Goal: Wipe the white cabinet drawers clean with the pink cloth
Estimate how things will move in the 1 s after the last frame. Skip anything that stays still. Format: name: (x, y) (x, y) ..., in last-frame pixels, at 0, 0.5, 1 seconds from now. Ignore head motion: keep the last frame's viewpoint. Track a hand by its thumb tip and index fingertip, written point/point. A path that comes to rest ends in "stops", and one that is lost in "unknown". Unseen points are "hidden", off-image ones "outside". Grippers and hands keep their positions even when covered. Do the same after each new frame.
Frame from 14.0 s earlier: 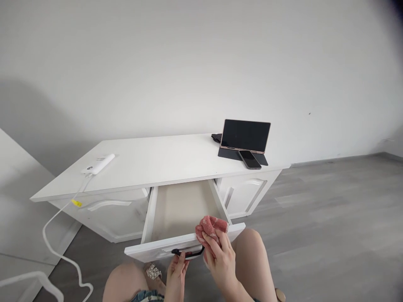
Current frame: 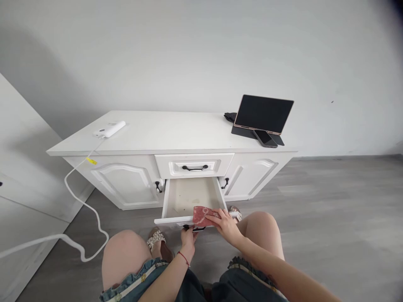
pink cloth: (204, 216) (177, 222) (189, 225)
right hand: (216, 223)/(205, 216) (186, 234)/(180, 229) (200, 232)/(194, 228)

